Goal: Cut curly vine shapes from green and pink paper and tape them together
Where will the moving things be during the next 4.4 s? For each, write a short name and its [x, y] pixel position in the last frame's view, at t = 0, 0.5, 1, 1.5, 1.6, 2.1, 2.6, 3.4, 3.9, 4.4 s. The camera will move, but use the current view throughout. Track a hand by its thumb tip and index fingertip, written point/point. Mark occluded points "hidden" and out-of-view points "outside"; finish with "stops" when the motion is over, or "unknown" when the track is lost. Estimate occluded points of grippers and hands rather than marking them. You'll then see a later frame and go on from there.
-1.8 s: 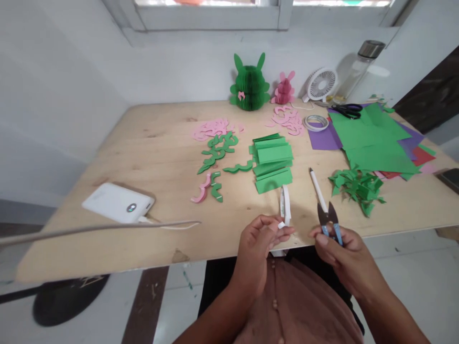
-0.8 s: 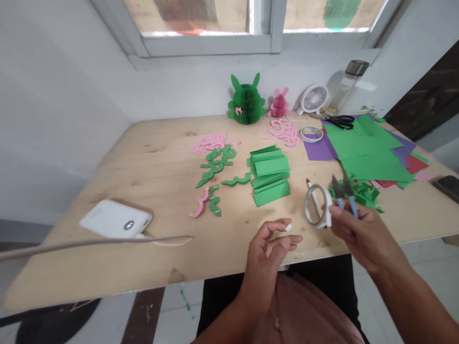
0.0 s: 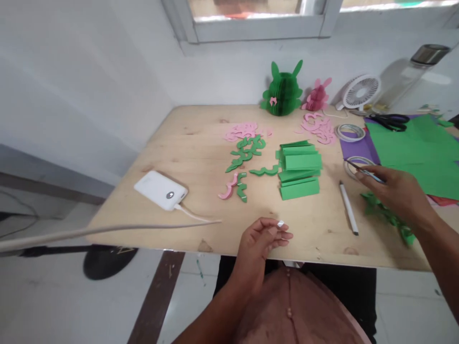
blue-handled thread snips: [339, 208] [312, 210] [300, 213] [300, 218] [301, 219] [301, 221] [302, 221] [306, 215] [311, 211] [306, 219]
white tape roll: [358, 184] [360, 169] stops
small white piece of tape: [280, 225] [282, 220] [282, 222] [284, 224] [284, 225] [284, 226] [285, 226] [288, 226] [292, 222] [287, 233]
left hand: [280, 227]/[279, 227] [279, 224]/[282, 225] [280, 226]/[284, 226] [280, 228]/[285, 227] [280, 228]/[285, 227] [282, 230]/[285, 228] [283, 230]/[285, 228] [288, 235]/[288, 241] [240, 276]/[237, 297] [288, 257]/[284, 243]

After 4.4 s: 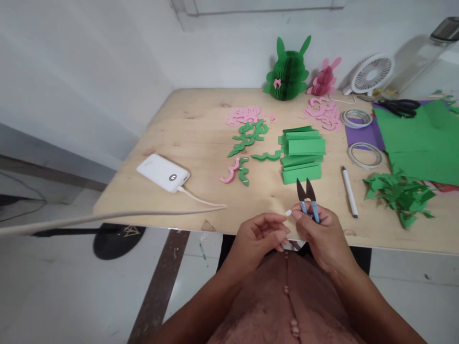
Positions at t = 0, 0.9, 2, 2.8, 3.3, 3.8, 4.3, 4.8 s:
blue-handled thread snips: [308, 201] [311, 198] [302, 204] [298, 202] [294, 207] [295, 207] [299, 201] [296, 213]
small white piece of tape: [288, 213] [292, 210] [287, 220] [287, 217] [283, 219] [283, 216] [282, 206] [278, 196]
left hand: [289, 234]/[285, 223] [269, 236]/[266, 245] [274, 223]/[273, 234] [286, 220]/[284, 223] [285, 220]/[285, 225] [284, 218]/[285, 222] [283, 210]/[281, 216] [279, 197]/[277, 201]
right hand: [292, 211]/[291, 214] [295, 208]/[296, 212] [289, 215]/[290, 222] [288, 215]/[291, 221] [288, 215]/[291, 225] [288, 213]/[287, 223] [293, 205]/[286, 207] [299, 212]/[289, 222]

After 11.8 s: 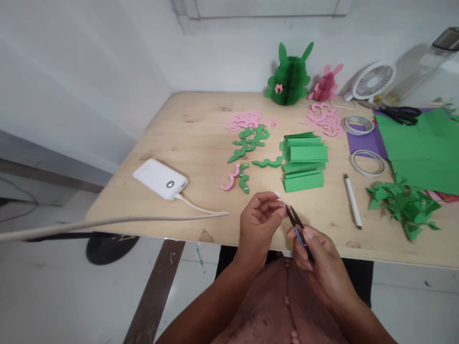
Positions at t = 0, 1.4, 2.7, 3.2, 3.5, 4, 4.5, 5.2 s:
blue-handled thread snips: [299, 231] [301, 228] [310, 229] [306, 224] [304, 224] stops
small white piece of tape: [278, 195] [279, 193] [280, 196] [285, 201] [287, 204] stops
left hand: [288, 209]/[278, 199] [287, 209]/[279, 198] [286, 210]/[280, 201] [285, 210]/[285, 206] [286, 212]/[288, 209] stops
right hand: [301, 228]/[291, 240] [304, 223]/[291, 240] [313, 224]/[298, 238] [309, 230]/[298, 234] [306, 231]/[298, 231] [304, 235]/[299, 234] stops

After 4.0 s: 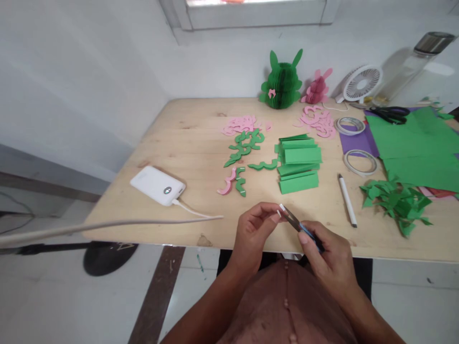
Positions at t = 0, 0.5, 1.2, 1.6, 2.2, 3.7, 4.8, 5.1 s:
blue-handled thread snips: [300, 226] [300, 226] [299, 227] [301, 229] [309, 223] [314, 214] [308, 215] [308, 214]
small white piece of tape: [282, 206] [282, 206] [282, 207] [283, 208] [281, 207] [298, 222] [293, 223] [293, 221]
left hand: [282, 215]/[283, 212] [282, 215]/[283, 211] [283, 215]/[283, 212] [282, 216]/[284, 212] [279, 215]/[280, 212] [289, 224]/[291, 217] [281, 224]/[291, 224] [285, 225]/[290, 223]
right hand: [299, 235]/[295, 234] [300, 235]/[295, 233] [298, 237]/[295, 235] [300, 237]/[297, 233] [308, 230]/[301, 228] [298, 221]/[298, 222] [296, 221]/[293, 222] [297, 222]/[294, 223]

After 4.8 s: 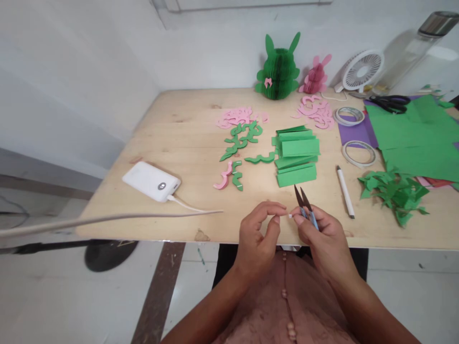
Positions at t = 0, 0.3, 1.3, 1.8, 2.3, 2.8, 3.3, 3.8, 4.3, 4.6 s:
blue-handled thread snips: [306, 207] [306, 207] [303, 210] [301, 216] [302, 216] [306, 212] [295, 218] stops
small white piece of tape: [290, 216] [290, 214] [288, 215] [287, 214] [287, 213] [286, 213] [280, 203] stops
left hand: [278, 217]/[288, 217] [283, 218]/[288, 216] [287, 219]/[287, 222] [291, 218]/[286, 221] [290, 216]/[285, 219] [289, 216]/[284, 218] [284, 207]/[280, 207] stops
right hand: [294, 214]/[290, 215] [295, 215]/[291, 216] [293, 215]/[288, 217] [294, 221]/[287, 215] [295, 222]/[287, 215] [297, 217]/[292, 212] [299, 221]/[287, 228] [296, 220]/[285, 227] stops

